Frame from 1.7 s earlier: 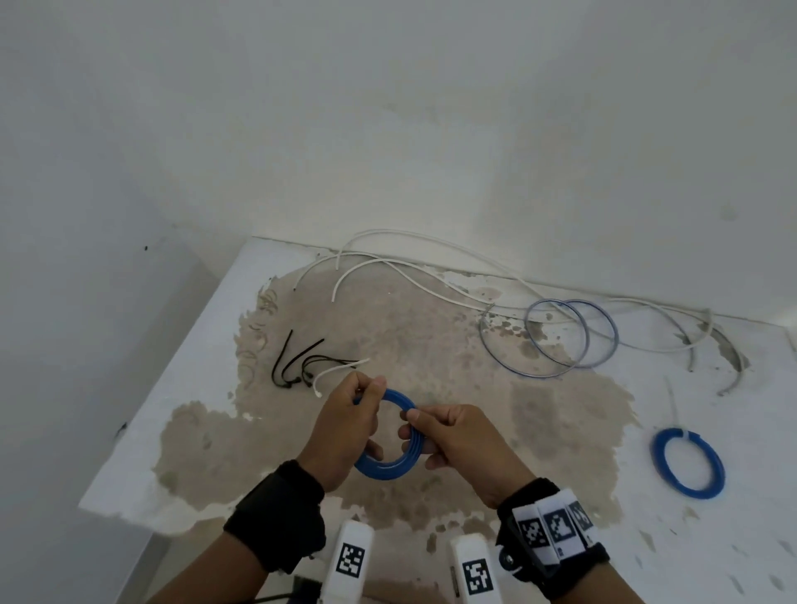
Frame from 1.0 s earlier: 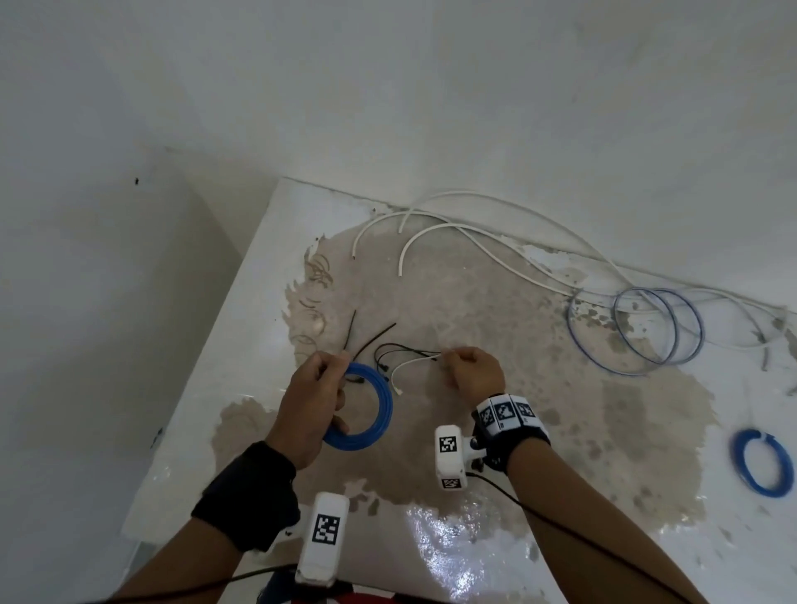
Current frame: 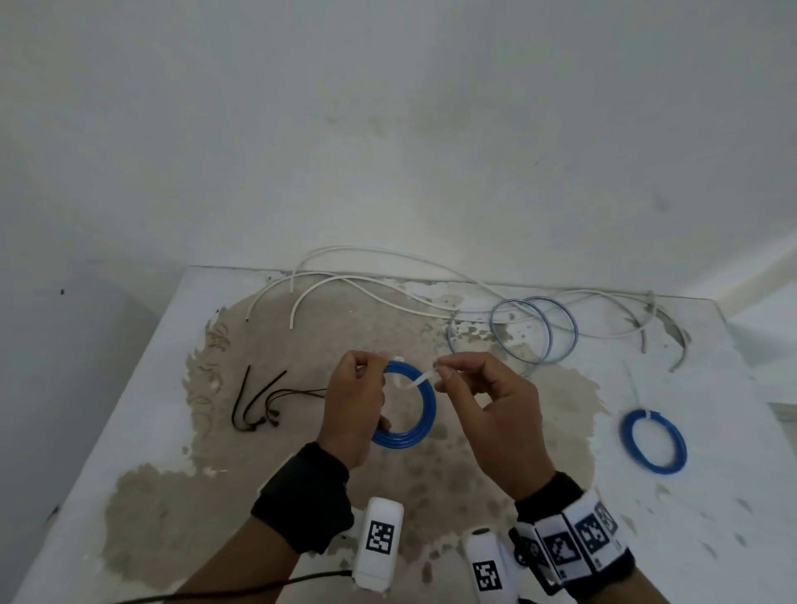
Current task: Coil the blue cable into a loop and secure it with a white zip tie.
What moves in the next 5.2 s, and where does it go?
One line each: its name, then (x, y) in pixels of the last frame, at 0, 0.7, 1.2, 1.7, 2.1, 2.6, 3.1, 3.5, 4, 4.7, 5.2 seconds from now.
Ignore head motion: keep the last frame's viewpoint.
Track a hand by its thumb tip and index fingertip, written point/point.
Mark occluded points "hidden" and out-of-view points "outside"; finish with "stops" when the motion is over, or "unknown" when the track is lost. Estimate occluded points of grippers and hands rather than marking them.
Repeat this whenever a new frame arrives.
blue coiled cable: (403, 405) (441, 396) (448, 407) (459, 418) (456, 421) (461, 434) (461, 439) (478, 434) (475, 436) (477, 438) (451, 432)
white zip tie: (421, 379) (439, 349) (451, 350) (470, 363) (473, 371) (485, 386) (477, 371) (489, 362) (496, 357) (501, 350) (475, 350)
left hand: (384, 354)/(389, 366) (421, 336)/(435, 351) (438, 339)/(450, 359) (453, 359)/(466, 363) (458, 363)/(471, 368) (471, 378)/(484, 385) (458, 372)/(472, 382) (468, 364)/(482, 378) (470, 362)/(479, 387) (489, 370)/(481, 388) (463, 364)/(456, 382)
right hand: (447, 372)/(442, 367) (463, 355)/(469, 339) (454, 346)/(465, 337) (475, 357)/(479, 344) (477, 353)/(467, 360) (485, 349)/(489, 364) (490, 336)/(474, 364) (492, 325)/(498, 343) (505, 320)/(499, 334) (504, 321)/(496, 335) (479, 320)/(464, 334)

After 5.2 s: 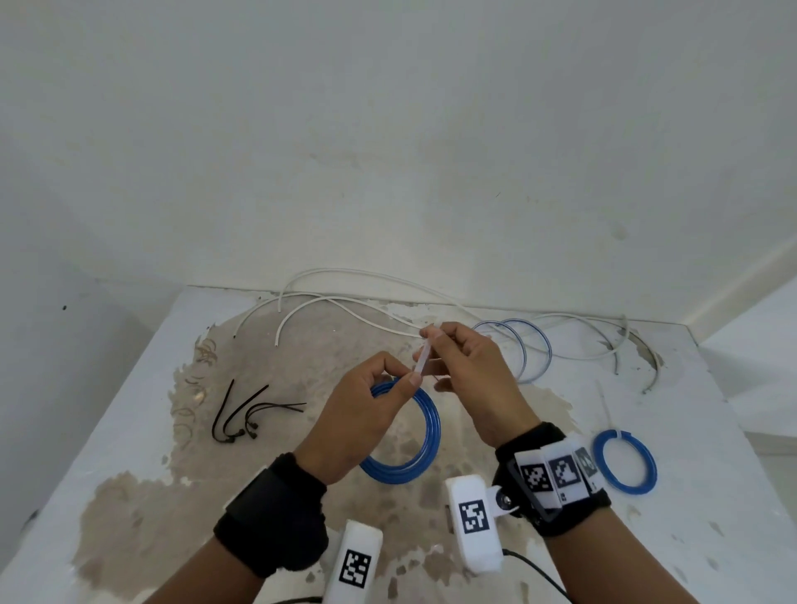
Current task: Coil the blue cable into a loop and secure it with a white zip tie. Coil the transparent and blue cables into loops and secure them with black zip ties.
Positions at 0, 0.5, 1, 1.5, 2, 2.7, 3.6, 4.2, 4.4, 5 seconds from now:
blue coiled cable: (400, 432) (374, 400) (330, 400) (309, 405) (307, 399) (348, 384) hidden hidden hidden hidden
white zip tie: (423, 356) (402, 343) (363, 341) (344, 349) (340, 345) (370, 326) hidden hidden hidden hidden
left hand: (413, 369)/(407, 386) (351, 368)/(360, 374) (304, 403)/(322, 401) (283, 411)/(296, 405) (278, 392)/(297, 393) (316, 382)/(337, 387) (439, 513)/(430, 470) (442, 513)/(433, 460) (443, 513)/(434, 460) (453, 464)/(440, 456)
right hand: (430, 330)/(418, 343) (401, 389)/(394, 392) (354, 391)/(347, 393) (334, 396)/(330, 400) (335, 390)/(332, 391) (370, 411)/(360, 400) (633, 504)/(636, 510) (616, 525)/(624, 526) (616, 528)/(624, 531) (565, 471)/(568, 472)

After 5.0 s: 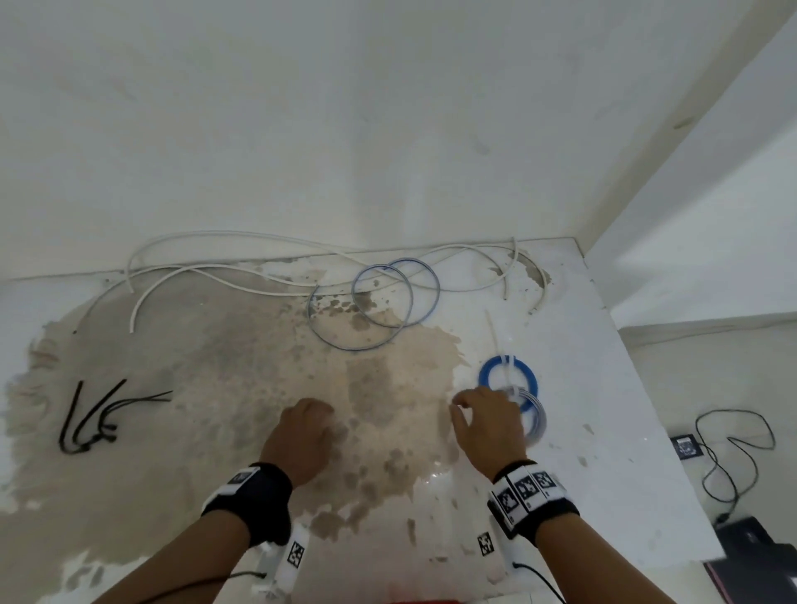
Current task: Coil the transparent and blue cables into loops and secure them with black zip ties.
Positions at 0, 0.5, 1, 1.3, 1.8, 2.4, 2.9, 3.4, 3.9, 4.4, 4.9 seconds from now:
transparent blue-streaked cable: (375, 303) (372, 300) (353, 341) (341, 399) (301, 455) (221, 428) (193, 429) (178, 430) (174, 431) (148, 459) (172, 412)
left hand: (330, 425)/(327, 416) (318, 366)/(319, 363) (327, 365)/(336, 382) (309, 392)/(323, 397) (283, 406)/(295, 431) (157, 399)/(186, 406) (142, 404)/(163, 389) (131, 403)/(154, 383) (121, 391)/(147, 376) (132, 388)/(161, 388) (92, 347)/(118, 346)
right hand: (445, 408)/(450, 408) (379, 343)/(383, 327) (342, 397)/(340, 398) (364, 401)/(362, 394) (352, 394)/(344, 376) (290, 393)/(267, 423) (246, 391)/(233, 402) (215, 398)/(216, 407) (230, 401)/(220, 415) (179, 394)/(177, 406) (235, 380)/(224, 395)

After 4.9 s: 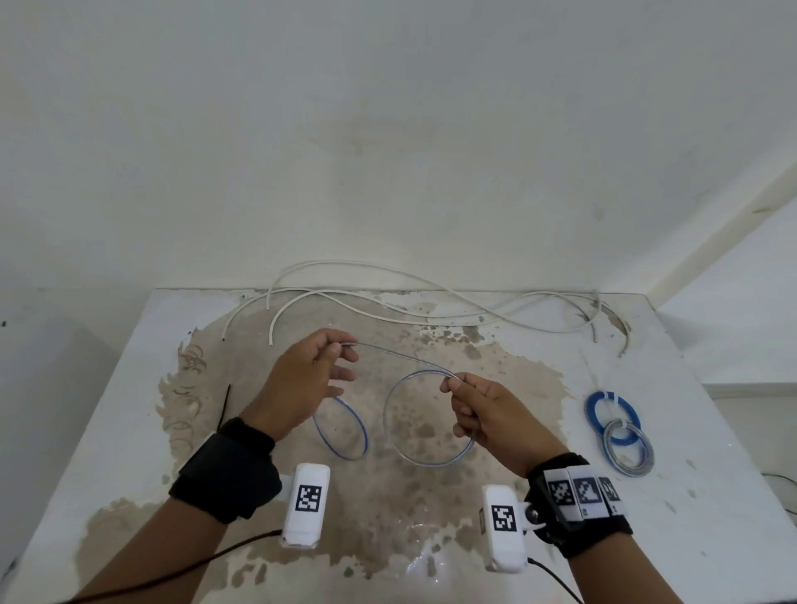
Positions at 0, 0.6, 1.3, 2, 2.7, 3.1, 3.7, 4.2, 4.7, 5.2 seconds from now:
transparent blue-streaked cable: (398, 405) (451, 411) (432, 406) (440, 427) (446, 427) (438, 420) (416, 368) (419, 385) (412, 413) (428, 406)
left hand: (334, 344)/(358, 344) (421, 355)/(419, 388) (379, 321)/(377, 348) (426, 366)/(412, 394) (429, 384)/(445, 395) (414, 372)/(429, 382) (383, 343)/(400, 345) (395, 371)/(406, 382) (402, 383)/(414, 397) (415, 400)/(425, 405)
right hand: (451, 381)/(440, 394) (484, 364)/(474, 382) (482, 392)/(471, 410) (467, 392)/(459, 412) (468, 374)/(449, 387) (455, 374)/(435, 393) (451, 387)/(426, 411) (446, 387)/(429, 383) (435, 409)/(424, 418) (451, 409)/(436, 410)

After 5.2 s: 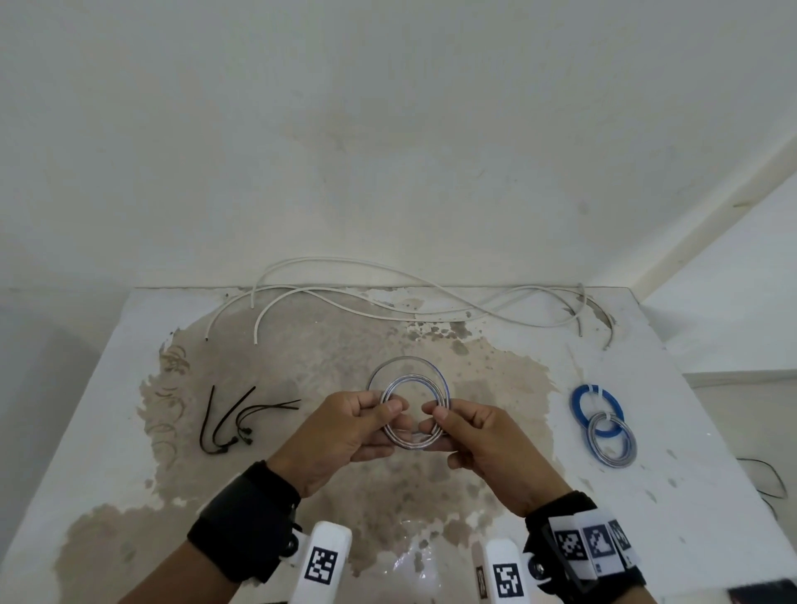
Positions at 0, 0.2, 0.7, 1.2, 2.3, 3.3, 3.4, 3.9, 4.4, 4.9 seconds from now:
transparent blue-streaked cable: (412, 406) (423, 415) (488, 431) (509, 420) (497, 410) (468, 345) (458, 329) (459, 322) (478, 354) (487, 386)
left hand: (399, 401)/(410, 405) (413, 407)/(421, 412) (485, 365)/(478, 371) (495, 384)/(498, 396) (487, 391)/(488, 391) (442, 334)/(452, 332) (433, 323)/(444, 319) (429, 330)/(439, 325) (456, 365)/(461, 363) (469, 384)/(470, 386)
right hand: (435, 408)/(420, 410) (443, 420)/(428, 415) (509, 421)/(496, 424) (526, 397)/(510, 401) (510, 384)/(494, 388) (510, 354)/(506, 384) (514, 352)/(509, 396) (520, 349)/(513, 361) (509, 352)/(493, 342) (507, 381)/(491, 385)

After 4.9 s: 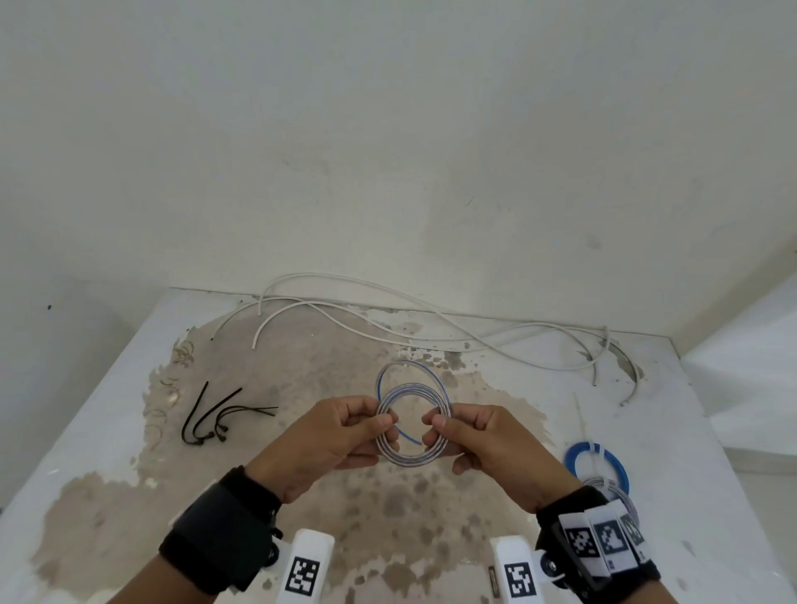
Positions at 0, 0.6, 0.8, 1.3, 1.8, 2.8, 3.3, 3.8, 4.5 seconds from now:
transparent blue-streaked cable: (413, 421) (411, 438) (422, 447) (431, 450) (421, 465) (350, 428) (318, 406) (295, 349) (312, 360)
left hand: (391, 415)/(398, 417) (412, 401)/(412, 418) (400, 379)/(395, 375) (408, 418)/(421, 420) (407, 439)/(416, 443) (325, 409)/(337, 411) (293, 388)/(309, 388) (264, 347)/(279, 346) (281, 360)/(296, 356)
right hand: (434, 418)/(421, 420) (432, 431)/(420, 438) (440, 430)/(428, 440) (447, 421)/(433, 429) (432, 434)/(424, 447) (357, 428)/(354, 431) (310, 424)/(310, 433) (335, 363)/(324, 370) (353, 351)/(345, 346)

